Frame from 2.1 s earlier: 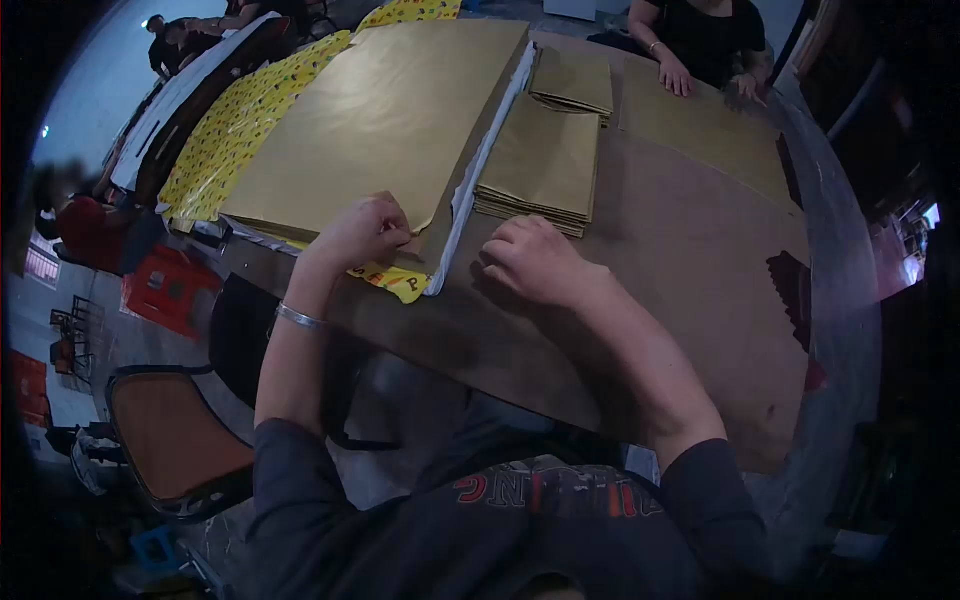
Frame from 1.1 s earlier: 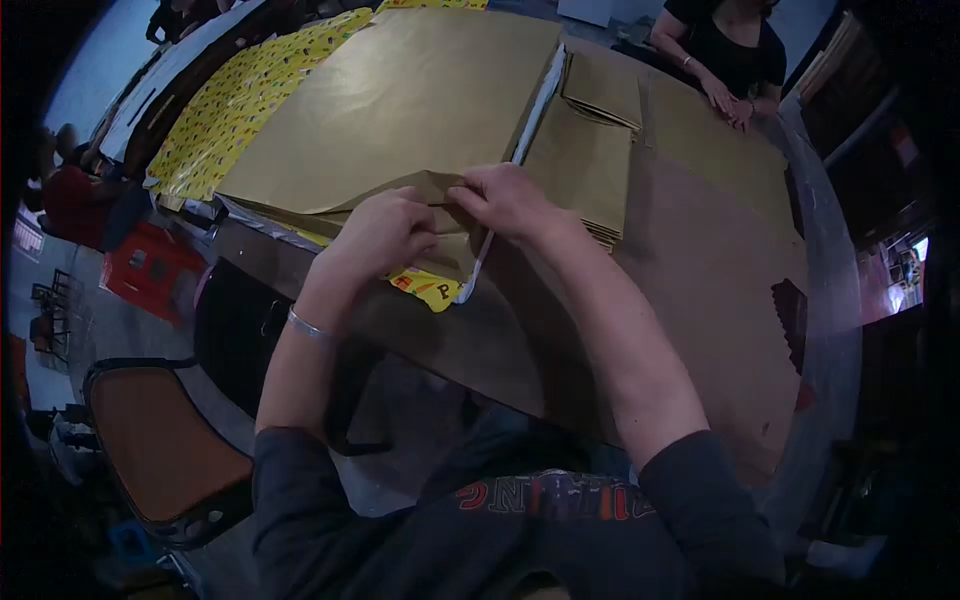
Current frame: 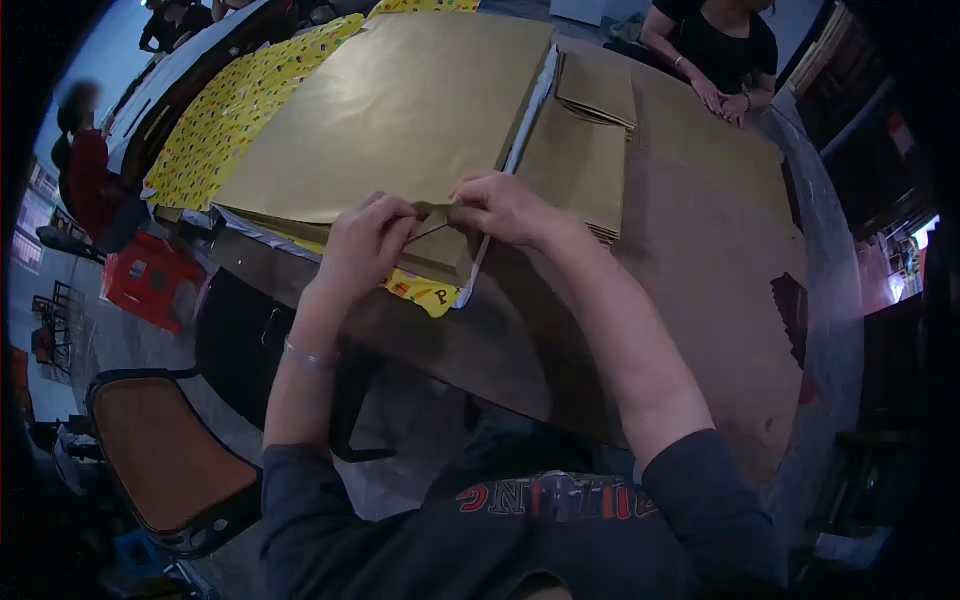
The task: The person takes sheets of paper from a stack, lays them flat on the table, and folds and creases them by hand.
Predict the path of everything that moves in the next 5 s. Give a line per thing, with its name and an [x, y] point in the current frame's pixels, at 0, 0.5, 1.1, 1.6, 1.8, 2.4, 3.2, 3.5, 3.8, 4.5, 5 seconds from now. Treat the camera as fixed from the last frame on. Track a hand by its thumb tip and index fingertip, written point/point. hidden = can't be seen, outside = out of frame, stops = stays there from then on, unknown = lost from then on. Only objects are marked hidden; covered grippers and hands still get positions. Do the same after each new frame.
large gold paper sheet: [398, 108] [398, 110] [402, 108] [408, 110] [410, 109] [409, 110] [409, 105] [412, 104] [415, 103] [426, 84] [537, 15]
left hand: [409, 221]/[406, 218] [434, 258]/[426, 240] [434, 240]/[426, 235] [432, 232]/[427, 231] [430, 234]/[426, 231] [429, 231]/[427, 228] [424, 252]/[421, 219] [401, 231]/[400, 222] [369, 210]/[371, 201] [264, 183]/[270, 172] [192, 103]/[197, 74]
right hand: [455, 216]/[455, 204] [452, 198]/[468, 197] [452, 203]/[464, 209] [473, 211]/[461, 203] [469, 218]/[462, 206] [462, 223]/[457, 202] [436, 236]/[437, 224] [438, 225]/[441, 213] [460, 207]/[456, 194] [500, 159]/[498, 148] [824, 74]/[820, 51]

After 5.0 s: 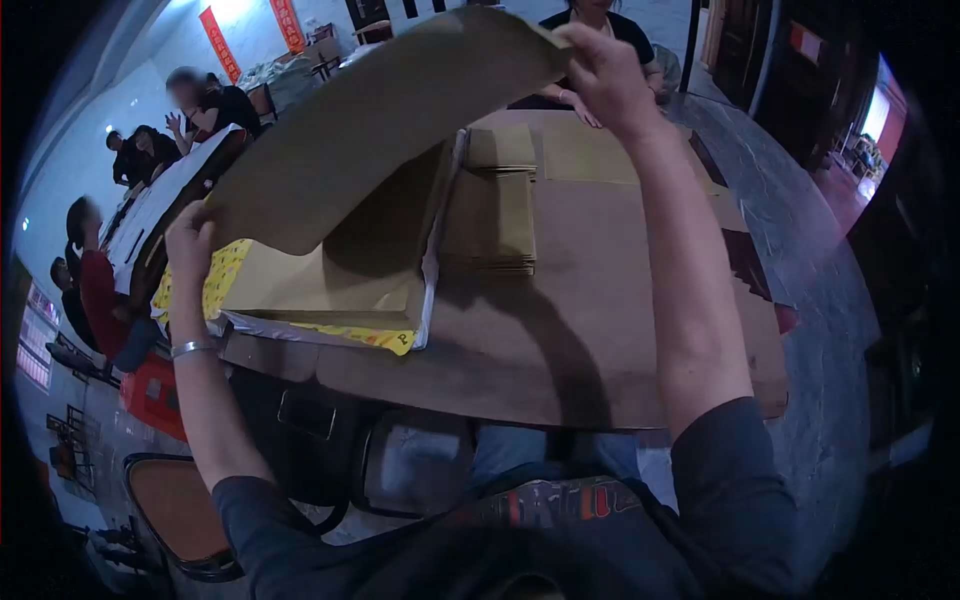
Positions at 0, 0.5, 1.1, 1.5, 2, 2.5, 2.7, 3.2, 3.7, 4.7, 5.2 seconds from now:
large gold paper sheet: [382, 127] [520, 63] [666, 207] [656, 241] [629, 258] [635, 267] [635, 266] [631, 264] [641, 262] [644, 311] [651, 320]
left hand: [202, 222]/[201, 202] [105, 87]/[108, 68] outside [559, 125]/[554, 123] [562, 160]/[563, 156] [617, 199]/[617, 185] [612, 196]/[601, 179] [595, 191]/[582, 175] [592, 277]/[598, 253] [500, 355]/[518, 329] [521, 402]/[539, 386]
right hand: [556, 50]/[549, 37] [863, 70]/[859, 59] [846, 47]/[846, 42] [766, 150]/[769, 153] [724, 200]/[728, 205] [622, 201]/[627, 190] [637, 204]/[641, 193] [704, 210]/[714, 203] [679, 270]/[683, 267] [756, 416]/[755, 380] [751, 419]/[749, 390]

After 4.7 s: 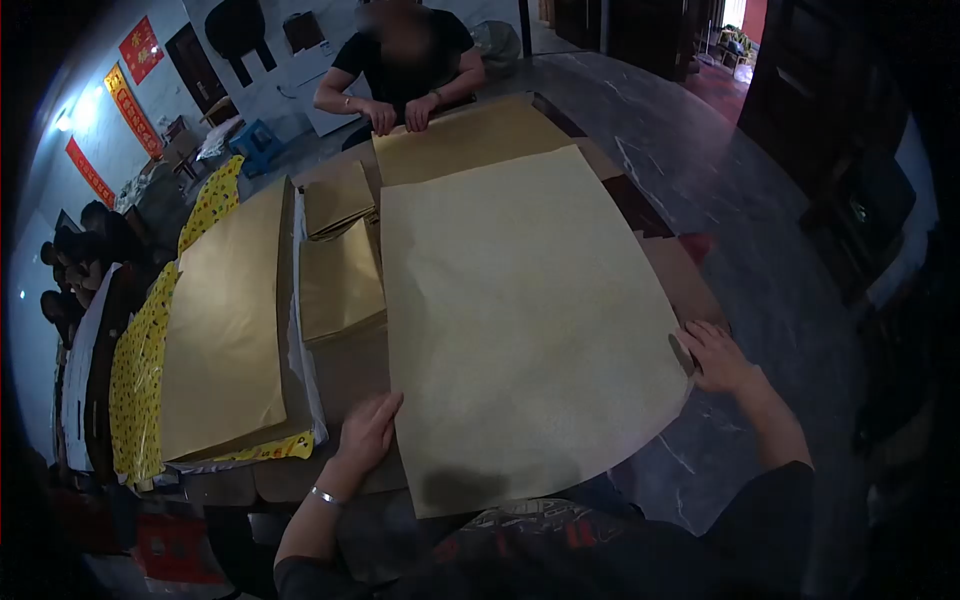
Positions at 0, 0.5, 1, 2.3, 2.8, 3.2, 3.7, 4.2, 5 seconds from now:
large gold paper sheet: [518, 322] [531, 327] [516, 344] [538, 347] stops
left hand: [392, 424]/[396, 394] [430, 462]/[438, 443] [380, 415]/[382, 400] [418, 361]/[415, 341] [418, 308]/[409, 306] [410, 313]/[395, 301] [382, 307]/[379, 261] [381, 327]/[393, 302] [428, 294]/[422, 278]
right hand: [697, 368]/[681, 333] [695, 369]/[678, 344] [698, 363]/[691, 356] [674, 253]/[682, 260] [659, 261]/[669, 268] [651, 251]/[661, 259] [652, 251]/[659, 255] [652, 250]/[664, 260] [652, 250]/[661, 253]

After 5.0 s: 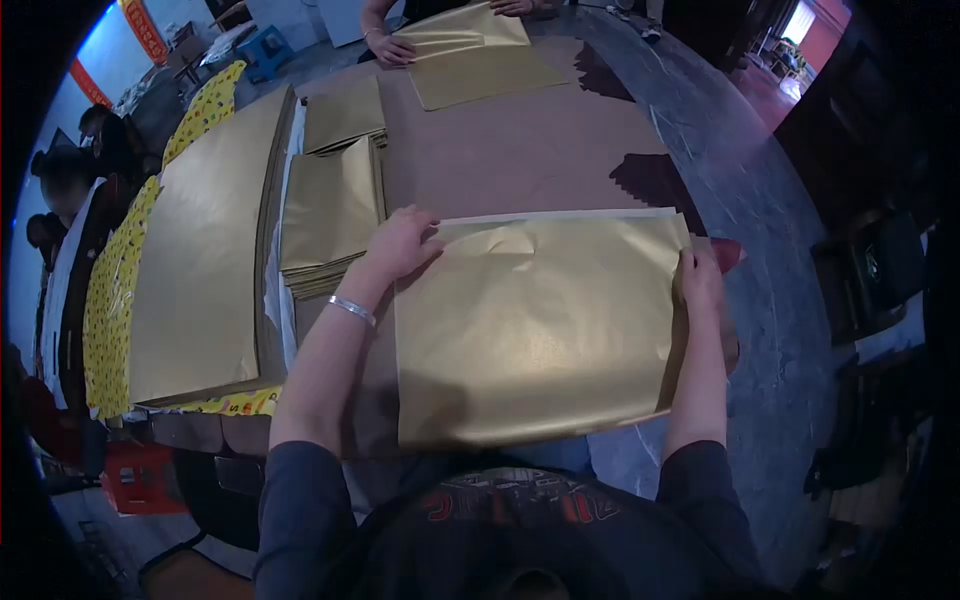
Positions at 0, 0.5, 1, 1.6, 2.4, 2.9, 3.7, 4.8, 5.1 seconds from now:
large gold paper sheet: [540, 327] [545, 317] [542, 315] [538, 320] [544, 323] [546, 311] [549, 310] [562, 316] [551, 317]
left hand: [435, 245]/[431, 225] [528, 283]/[522, 250] [562, 291]/[558, 254] [558, 288]/[553, 250] [558, 286]/[552, 249] [556, 287]/[552, 249] [556, 287]/[551, 248] [553, 283]/[545, 239] [557, 285]/[544, 239]
right hand: [687, 248]/[693, 252] [683, 243]/[688, 249] [678, 244]/[685, 250] [678, 241]/[686, 243] [681, 243]/[689, 246] [684, 239]/[690, 249] [683, 242]/[686, 246] [540, 251]/[548, 225] [596, 235]/[611, 207]

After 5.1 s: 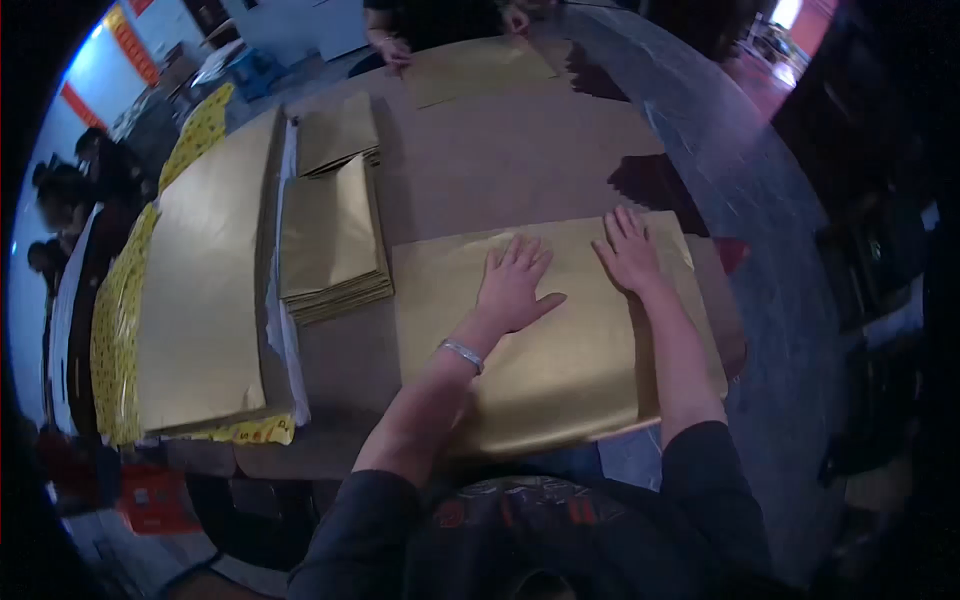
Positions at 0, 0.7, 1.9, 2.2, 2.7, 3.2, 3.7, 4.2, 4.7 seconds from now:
large gold paper sheet: [555, 330] [552, 319] [542, 334] [544, 339] [547, 342] [545, 296] [543, 277] [542, 280] [550, 288]
left hand: [559, 298]/[544, 252] [513, 279]/[494, 241] [450, 248]/[446, 237] [447, 250]/[446, 242] [451, 267]/[450, 262] [449, 216]/[448, 202] [498, 237]/[483, 218] [517, 335]/[523, 296] [482, 396]/[494, 355]
right hand: [597, 244]/[611, 214] [600, 240]/[611, 211] [604, 231]/[602, 211] [606, 239]/[601, 220] [610, 241]/[603, 219] [623, 193]/[617, 184] [580, 190]/[581, 170] [544, 220]/[544, 201] [526, 254]/[533, 238]

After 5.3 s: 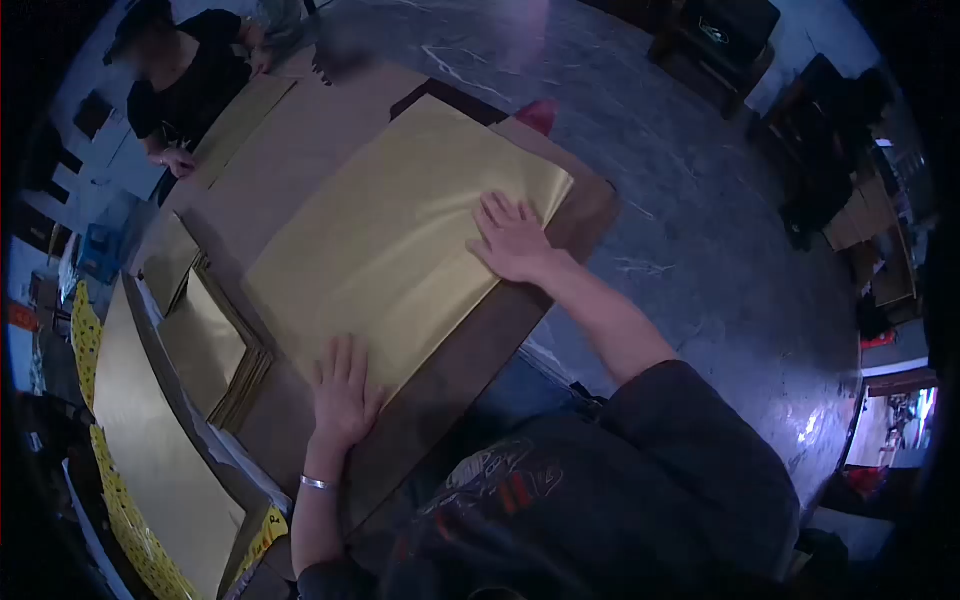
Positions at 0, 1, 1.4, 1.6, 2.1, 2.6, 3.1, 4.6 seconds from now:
large gold paper sheet: [398, 247] [402, 251] [392, 259] [380, 261] [350, 284] [355, 281] [280, 256] [389, 359]
left hand: [382, 390]/[359, 346] [422, 342]/[397, 305] [370, 430]/[360, 403] [364, 441]/[362, 414] [284, 384]/[277, 377] [363, 431]/[357, 418] [215, 360]/[190, 327] [394, 498]/[389, 492]
right hand: [471, 244]/[481, 205] [443, 282]/[443, 242] [557, 186]/[571, 159] [461, 285]/[457, 241] [390, 349]/[388, 329] [397, 421]/[376, 398] [310, 223]/[329, 214] [568, 337]/[536, 318]

